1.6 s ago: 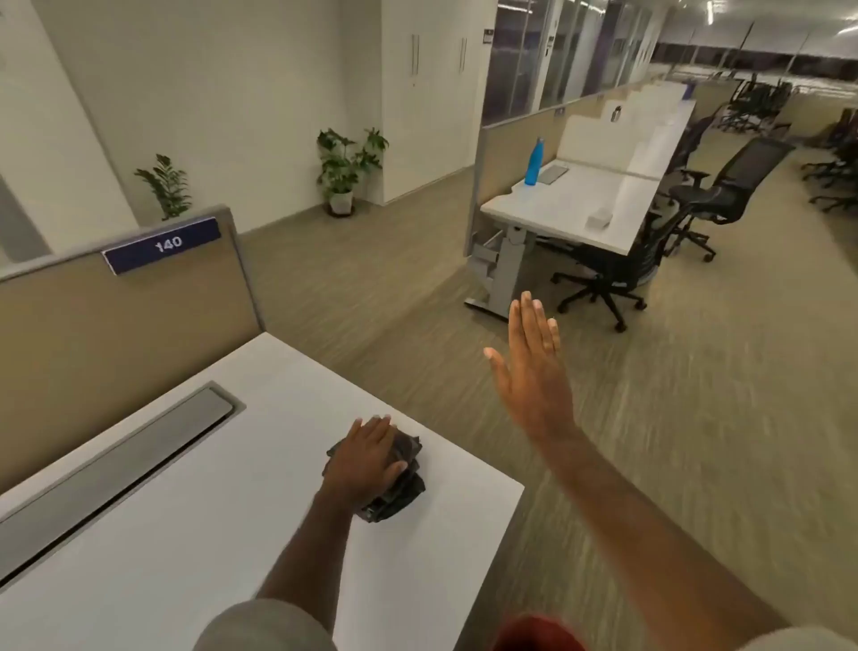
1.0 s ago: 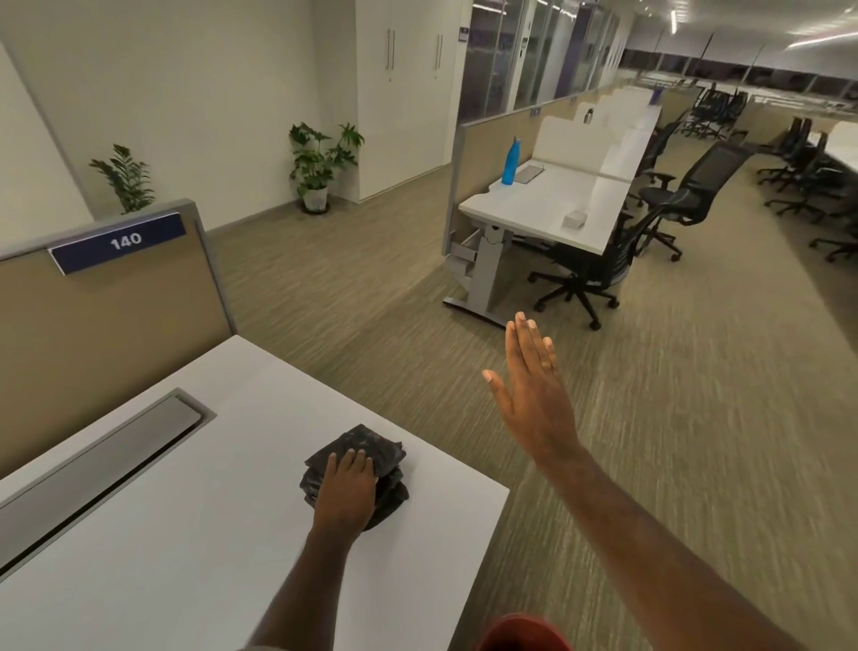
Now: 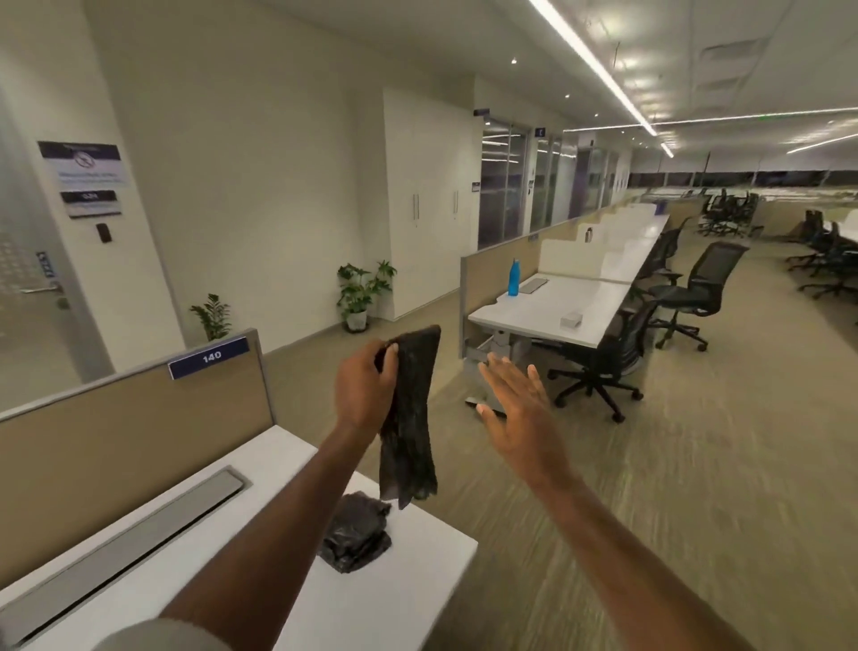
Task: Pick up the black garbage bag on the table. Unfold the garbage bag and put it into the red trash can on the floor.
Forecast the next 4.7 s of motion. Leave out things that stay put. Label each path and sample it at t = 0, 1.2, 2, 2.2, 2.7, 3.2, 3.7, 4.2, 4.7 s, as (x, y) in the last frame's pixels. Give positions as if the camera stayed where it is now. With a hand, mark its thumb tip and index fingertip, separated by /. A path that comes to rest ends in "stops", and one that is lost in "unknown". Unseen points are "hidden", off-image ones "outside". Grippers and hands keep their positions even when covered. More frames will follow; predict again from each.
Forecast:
black garbage bag: (409, 416) (514, 561) outside outside outside outside outside outside outside
left hand: (394, 346)/(397, 359) (451, 419)/(464, 435) (633, 546)/(598, 580) (645, 594)/(616, 604) outside outside outside outside outside
right hand: (483, 405)/(484, 363) (582, 616)/(576, 578) (625, 462)/(608, 451) (621, 503)/(608, 496) (606, 632)/(602, 634) outside outside outside outside

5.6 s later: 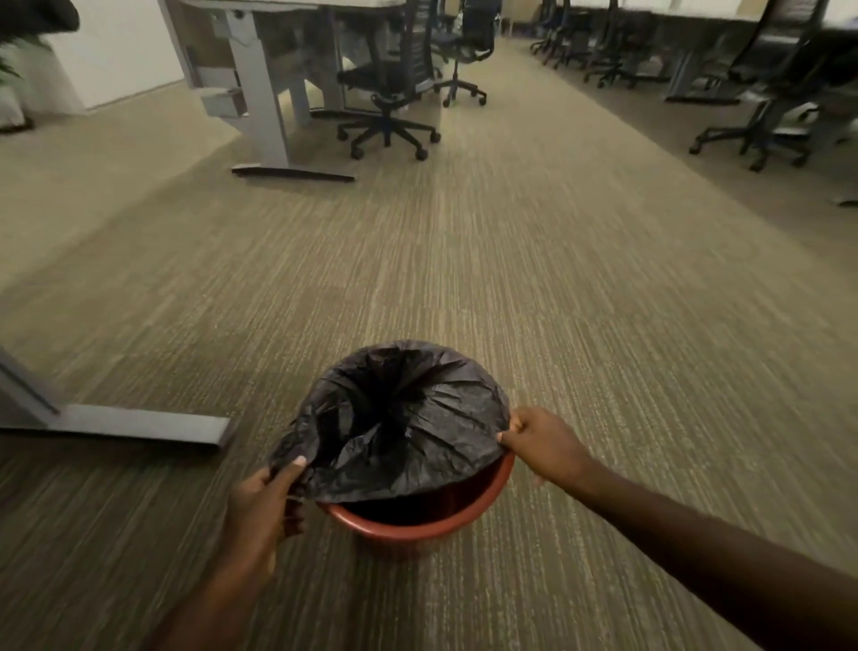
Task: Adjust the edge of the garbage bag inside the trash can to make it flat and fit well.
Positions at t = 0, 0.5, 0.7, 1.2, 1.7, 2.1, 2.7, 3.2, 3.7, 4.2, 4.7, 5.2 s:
black garbage bag: (399, 424) (401, 443) (399, 451) (405, 442) (407, 442) (475, 520) (464, 551) (474, 557) (480, 550) (475, 552) (484, 551) (486, 559)
red trash can: (413, 477) (413, 477) (413, 477) (413, 477) (410, 472) (476, 541) (473, 573) stops
left hand: (306, 464)/(308, 474) (332, 526)/(339, 525) (321, 552)/(325, 551) (308, 527)/(289, 524) (320, 442)/(307, 430) (367, 531)/(363, 512) (470, 542)/(459, 532) (417, 554)/(420, 538) (439, 513)/(438, 452) (450, 572)/(454, 554) (431, 577)/(426, 554) (471, 469)/(485, 428)
right hand: (502, 436)/(515, 444) (516, 453)/(522, 461) (512, 471)/(509, 481) (514, 449)/(504, 451) (491, 411)/(488, 401) (565, 465)/(557, 449) (457, 536)/(459, 536) (447, 530)/(453, 520) (469, 650)/(477, 649) (463, 514)/(462, 515) (476, 561)/(477, 553) (485, 519)/(467, 495)

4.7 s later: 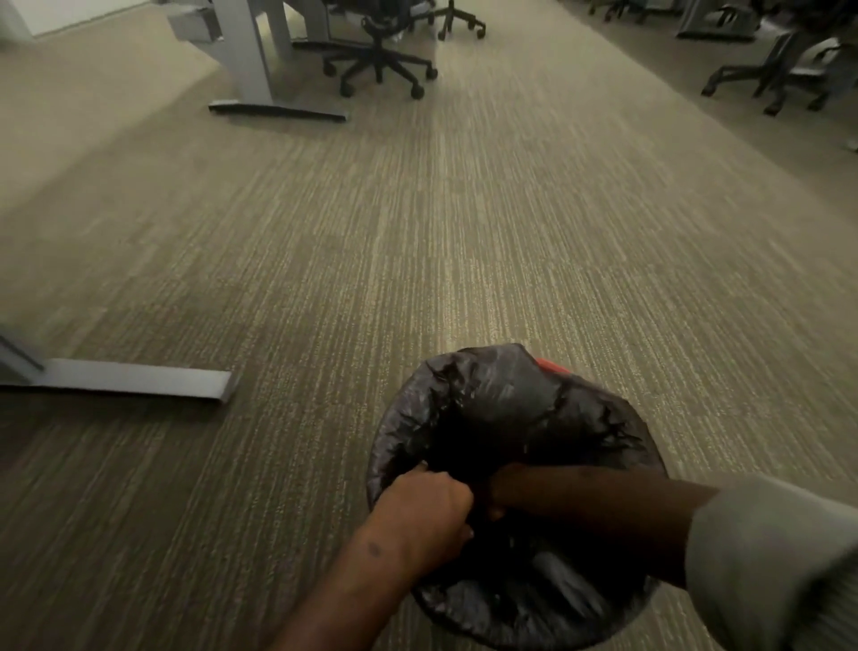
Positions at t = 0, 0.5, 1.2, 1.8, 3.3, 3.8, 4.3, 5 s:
black garbage bag: (515, 497) (527, 504) (512, 499) (508, 489) (510, 486) (509, 448) (501, 438) (310, 369)
red trash can: (515, 510) (515, 510) (515, 510) (515, 510) (508, 501) (508, 469) (497, 460) (311, 415)
left hand: (465, 523)/(456, 501) (509, 414)/(520, 371) (461, 370)/(441, 376) (413, 370)/(415, 376) (403, 407)/(397, 414) (396, 390)/(389, 399) (386, 388)/(381, 401) (168, 360)/(162, 371)
right hand: (505, 507)/(503, 499) (518, 465)/(496, 442) (579, 411)/(570, 362) (598, 372)/(585, 373) (621, 457)/(620, 414) (599, 400)/(606, 384) (602, 432)/(600, 428) (416, 328)/(416, 321)

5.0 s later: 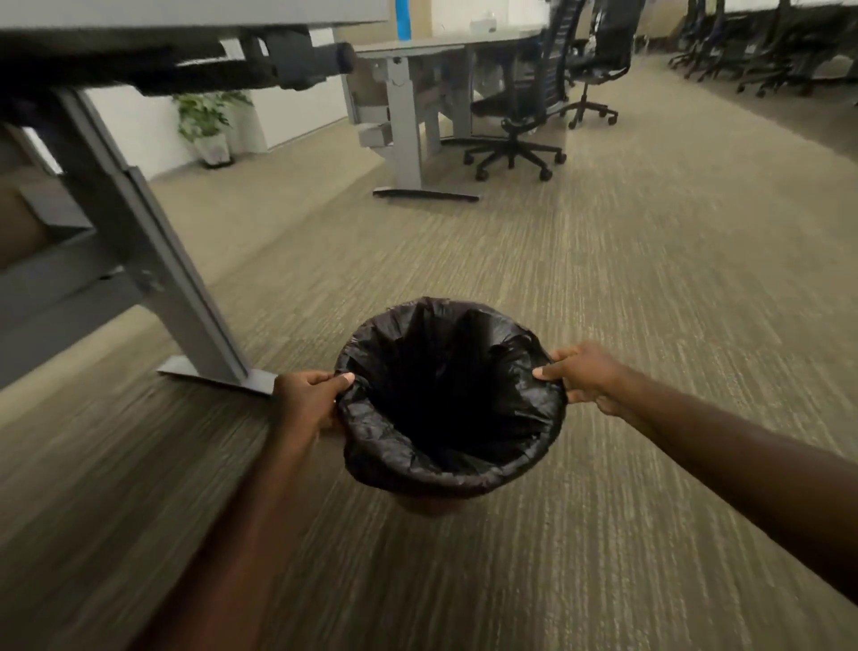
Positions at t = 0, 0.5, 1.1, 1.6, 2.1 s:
black garbage bag: (449, 396) (398, 390) (381, 396) (376, 386) (374, 385)
red trash can: (446, 432) (399, 427) (384, 427) stops
left hand: (353, 374)/(346, 382) (309, 388)/(307, 396) (296, 403)/(295, 408) (267, 390)/(290, 396) (261, 387)/(253, 381)
right hand: (536, 377)/(536, 372) (474, 358)/(476, 354) (449, 362)/(451, 356) (442, 344)/(442, 345) (440, 340)/(457, 318)

